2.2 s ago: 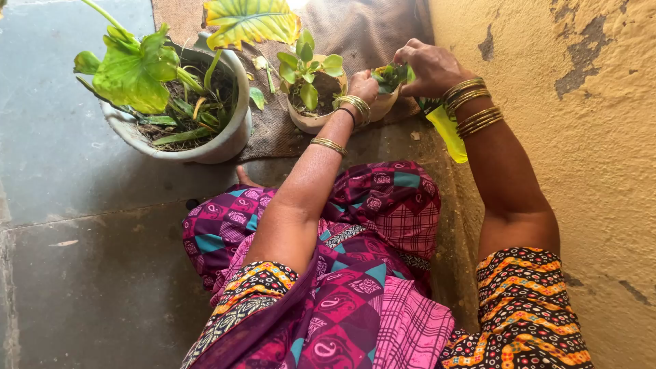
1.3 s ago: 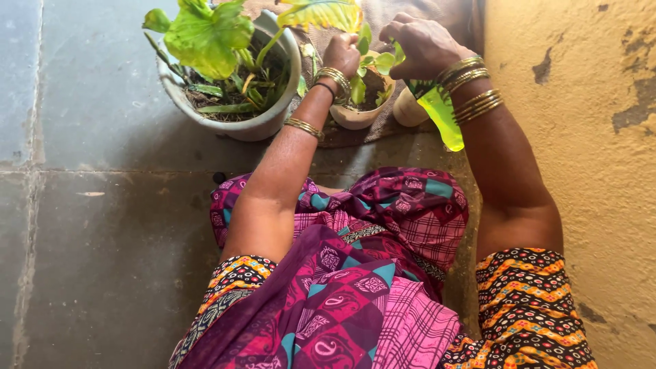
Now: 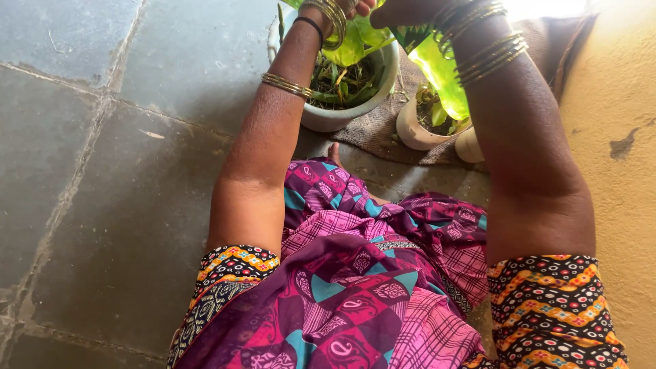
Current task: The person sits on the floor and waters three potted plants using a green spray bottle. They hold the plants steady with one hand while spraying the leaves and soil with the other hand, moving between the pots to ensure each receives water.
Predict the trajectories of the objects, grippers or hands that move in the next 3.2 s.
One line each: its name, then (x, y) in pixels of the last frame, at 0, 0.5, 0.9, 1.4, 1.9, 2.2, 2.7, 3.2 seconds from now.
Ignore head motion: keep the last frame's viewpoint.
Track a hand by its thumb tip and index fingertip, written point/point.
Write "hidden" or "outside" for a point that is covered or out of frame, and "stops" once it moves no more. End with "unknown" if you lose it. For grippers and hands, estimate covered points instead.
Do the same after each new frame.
green plastic spray bottle: (422, 46) (495, 110) (531, 192) (545, 238) (589, 235) (573, 211) (572, 207) (542, 176)
right hand: (372, 19)/(384, 7) (475, 75)/(499, 29) (530, 162)/(567, 135) (548, 209)/(593, 191) (571, 201)/(604, 168) (555, 176)/(569, 146) (551, 172)/(564, 141) (517, 142)/(528, 108)

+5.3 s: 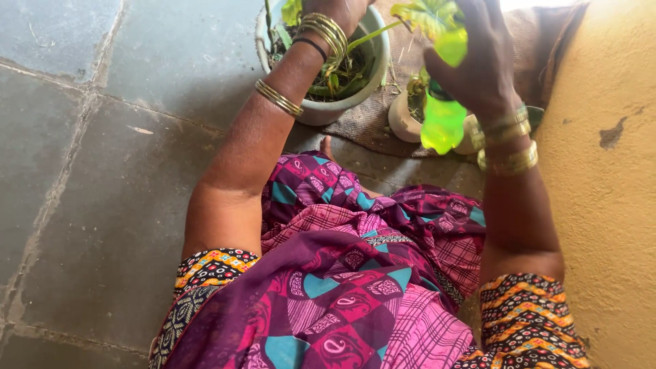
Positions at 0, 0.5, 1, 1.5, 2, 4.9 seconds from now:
green plastic spray bottle: (447, 90) (518, 178) (554, 208) (540, 189) (539, 185) (468, 170)
left hand: outside (385, 53)/(377, 33) (324, 83)/(324, 68) (323, 89)/(321, 77) (324, 91)/(321, 83) outside
right hand: (434, 51)/(454, 9) (520, 145)/(560, 120) (545, 170)/(577, 141) (525, 158)/(539, 126) (523, 154)/(536, 124) (469, 142)/(504, 114)

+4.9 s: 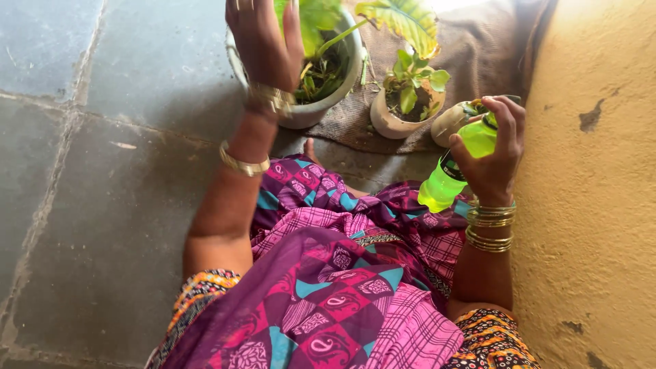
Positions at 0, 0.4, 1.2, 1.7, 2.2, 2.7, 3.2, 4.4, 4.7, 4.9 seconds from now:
green plastic spray bottle: (458, 162) (432, 157) (424, 151) (494, 161) (511, 163) (512, 158) (488, 123) (360, 32) (395, 52) (424, 69)
left hand: (292, 6)/outside (427, 193)/(413, 135) (420, 182)/(403, 137) (367, 112)/(364, 95) (321, 101)/(308, 109) (328, 115)/(311, 108) (328, 113)/(311, 103) outside outside outside
right hand: (456, 134)/(486, 105) (430, 127)/(470, 97) (415, 133)/(472, 109) (485, 123)/(515, 91) (493, 138)/(501, 109) (491, 136)/(502, 107) (467, 92)/(477, 59) outside unknown

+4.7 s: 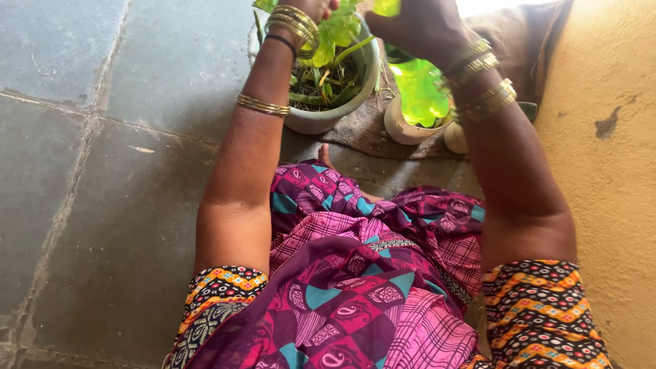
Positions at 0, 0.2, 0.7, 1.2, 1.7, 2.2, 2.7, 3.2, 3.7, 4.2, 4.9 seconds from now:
green plastic spray bottle: (436, 75) (469, 95) (526, 123) (518, 123) (567, 177) (556, 175) (512, 141) (492, 134) (442, 75) (473, 107) (512, 149)
left hand: outside/(335, 10) outside/(328, 16) (454, 46)/(462, 43) (465, 59)/(470, 60) (373, 92)/(361, 95) (339, 105)/(327, 112) (345, 111)/(329, 118) (340, 112)/(330, 116) (283, 4)/(287, 3) outside (340, 99)/(327, 104)

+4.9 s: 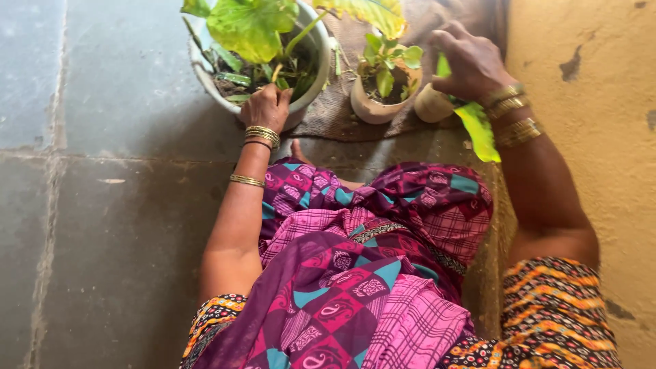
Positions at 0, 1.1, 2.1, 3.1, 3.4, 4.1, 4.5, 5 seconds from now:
green plastic spray bottle: (464, 107) (517, 120) (469, 103) (360, 91) (316, 99) (466, 128) (440, 93) (471, 98)
left hand: (290, 91)/(279, 98) (287, 90)/(280, 102) (287, 90)/(280, 101) (265, 66)/(265, 64) (255, 49)/(261, 45) (284, 77)/(274, 83) (280, 83)/(271, 90) (281, 83)/(273, 90)
right hand: (435, 81)/(433, 40) (497, 87)/(507, 54) (441, 78)/(443, 41) (323, 72)/(302, 41) (279, 75)/(260, 31) (439, 97)/(445, 59) (408, 69)/(405, 33) (446, 62)/(460, 27)

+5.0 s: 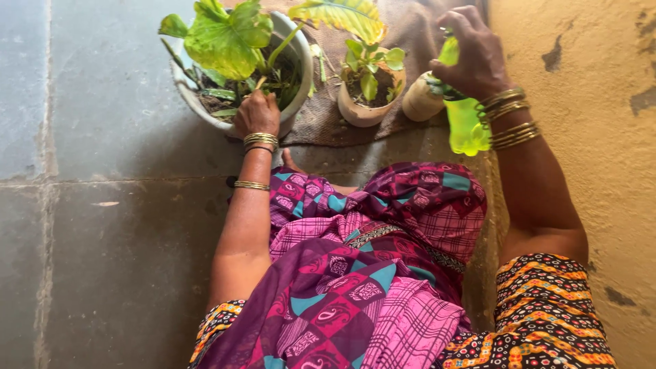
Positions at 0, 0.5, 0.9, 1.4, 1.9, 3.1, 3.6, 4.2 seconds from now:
green plastic spray bottle: (460, 94) (500, 112) (491, 109) (455, 106) (405, 92) (360, 132) (473, 136) (503, 115)
left hand: (272, 93)/(264, 101) (269, 90)/(262, 99) (270, 92)/(263, 100) (271, 89)/(264, 96) (267, 92)/(260, 92) (256, 80)/(244, 100) (273, 92)/(265, 97) (272, 92)/(263, 100)
right hand: (433, 60)/(444, 25) (477, 83)/(484, 50) (466, 85)/(473, 53) (426, 79)/(423, 44) (369, 68)/(366, 30) (344, 104)/(354, 66) (466, 101)/(493, 70) (481, 86)/(492, 51)

